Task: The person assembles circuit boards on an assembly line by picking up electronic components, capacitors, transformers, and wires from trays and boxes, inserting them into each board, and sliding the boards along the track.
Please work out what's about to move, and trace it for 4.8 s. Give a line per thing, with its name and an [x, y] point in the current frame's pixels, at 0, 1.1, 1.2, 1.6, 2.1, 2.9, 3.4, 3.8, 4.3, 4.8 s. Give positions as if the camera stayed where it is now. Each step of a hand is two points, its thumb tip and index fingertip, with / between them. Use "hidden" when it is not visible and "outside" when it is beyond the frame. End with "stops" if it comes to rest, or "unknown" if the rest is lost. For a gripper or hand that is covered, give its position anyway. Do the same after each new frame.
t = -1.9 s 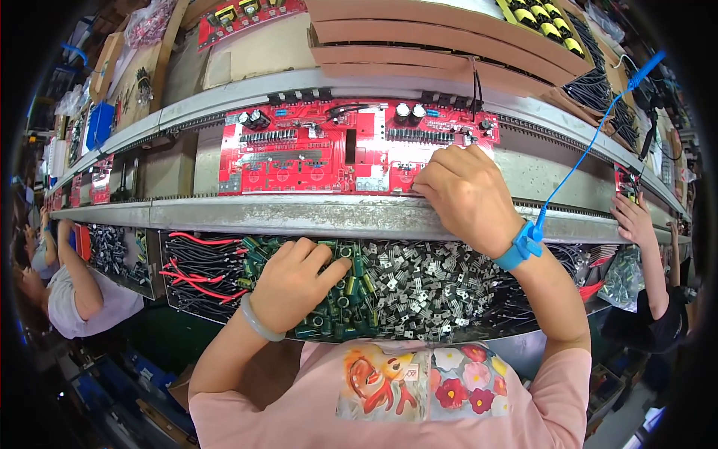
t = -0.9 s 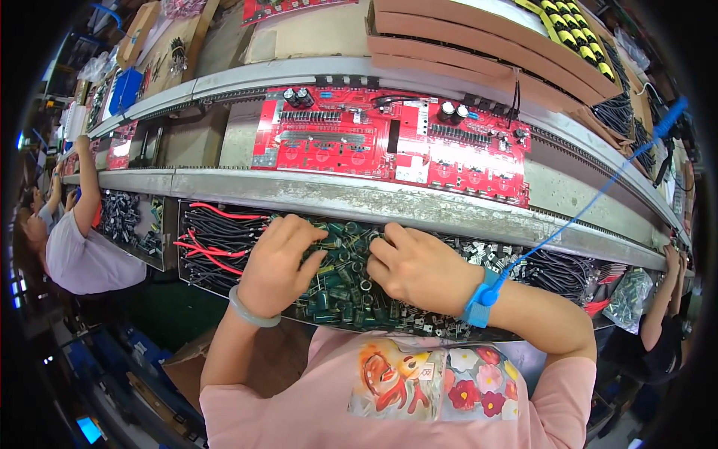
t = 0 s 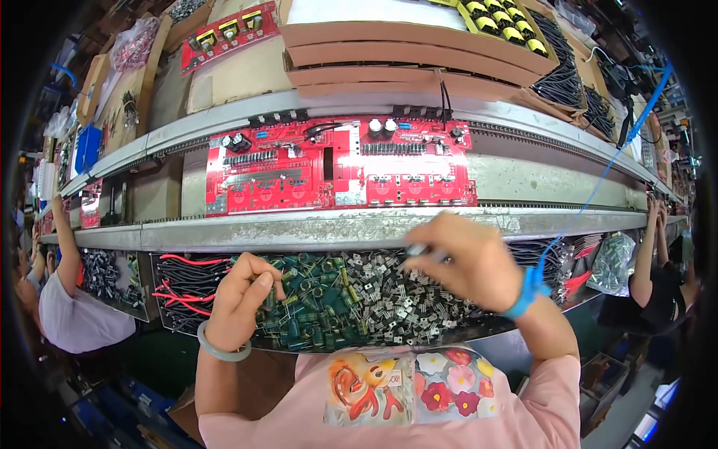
green cylindrical capacitor: [416, 250] [466, 180] [466, 182] [461, 183] [454, 185] stops
green cylindrical capacitor: [440, 257] [474, 186] [476, 185] [487, 179] [501, 171] [493, 172] [415, 188] [399, 182] [390, 191] [380, 183]
green cylindrical capacitor: [277, 287] [354, 236] [369, 221] [406, 182] [402, 178] hidden hidden hidden hidden hidden
green cylindrical capacitor: hidden [334, 234] [346, 219] hidden hidden hidden [344, 161] [331, 146] [334, 161] [339, 157]
left hand: [270, 277]/[276, 274] [349, 250]/[352, 224] [361, 235]/[365, 209] [398, 193]/[402, 173] [397, 188]/[395, 172] [412, 196]/[411, 178] [331, 149]/[331, 143] [325, 160]/[331, 141] [330, 175]/[339, 156] [339, 174]/[345, 153]
right hand: [412, 265]/[408, 240] [449, 185]/[470, 188] [447, 186]/[471, 190] [450, 182]/[467, 176] [491, 175]/[493, 153] [489, 180]/[490, 160] [425, 198]/[420, 183] [408, 190]/[401, 177] [404, 199]/[395, 186] [393, 203]/[387, 191]

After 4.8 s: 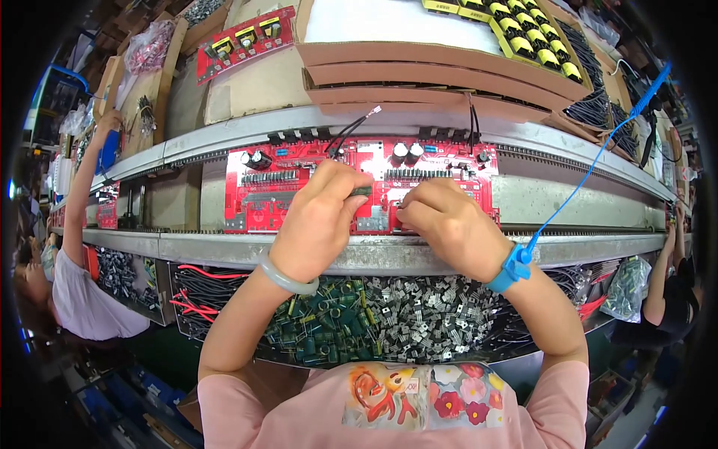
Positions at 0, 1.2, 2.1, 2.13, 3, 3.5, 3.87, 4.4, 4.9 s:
green cylindrical capacitor: [402, 209] hidden [446, 215] stops
green cylindrical capacitor: [361, 192] [383, 185] hidden hidden [404, 185] hidden hidden hidden hidden
yellow and black transformer: hidden hidden outside outside [375, 5] [403, 186] [408, 194] stops
yellow and black transformer: hidden [520, 48] [520, 48] [520, 48] [586, 62] [616, 74] [552, 173] [465, 193] [442, 193]
yellow and black transformer: hidden [510, 27] [510, 27] [510, 27] [585, 84] [615, 119] [567, 203] [490, 207] hidden
left hand: [360, 199]/[367, 178] [371, 197]/[375, 182] [351, 203]/[380, 177] [346, 201]/[377, 173] [376, 6]/outside [387, 202]/[406, 169] [386, 209]/[407, 180] stops
right hand: [414, 229]/[409, 218] [410, 230]/[408, 222] [472, 138]/[495, 123] [493, 107]/[516, 96] [496, 17]/[497, 13] [616, 71]/[578, 45] [573, 158]/[539, 142] [472, 209]/[464, 175] [457, 212]/[440, 187]

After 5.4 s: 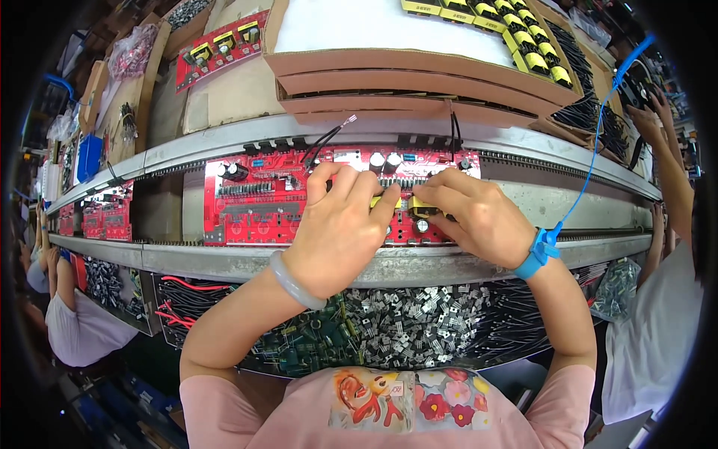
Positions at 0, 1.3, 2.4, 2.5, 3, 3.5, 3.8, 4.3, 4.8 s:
yellow and black transformer: [385, 204] [379, 202] [386, 201] [390, 203] [403, 205] [404, 206] [406, 204] [412, 206] [414, 205]
yellow and black transformer: [422, 204] [409, 203] [442, 202] [442, 202] [442, 202] [442, 202] [442, 202] [436, 206] [435, 205]
yellow and black transformer: hidden hidden [492, 193] [490, 198] [480, 205] [472, 208] [472, 206] hidden hidden
left hand: [368, 220]/[390, 189] [368, 218]/[387, 195] [367, 217]/[388, 193] [372, 217]/[392, 193] [386, 218]/[408, 194] [388, 220]/[410, 194] [388, 218]/[411, 194] [396, 222]/[413, 193] [395, 224]/[412, 196]
right hand: [438, 221]/[421, 194] [420, 211]/[415, 197] [475, 220]/[482, 187] [481, 219]/[481, 183] [496, 219]/[481, 188] [490, 220]/[468, 193] [491, 216]/[468, 193] [465, 220]/[437, 189] [457, 221]/[435, 195]

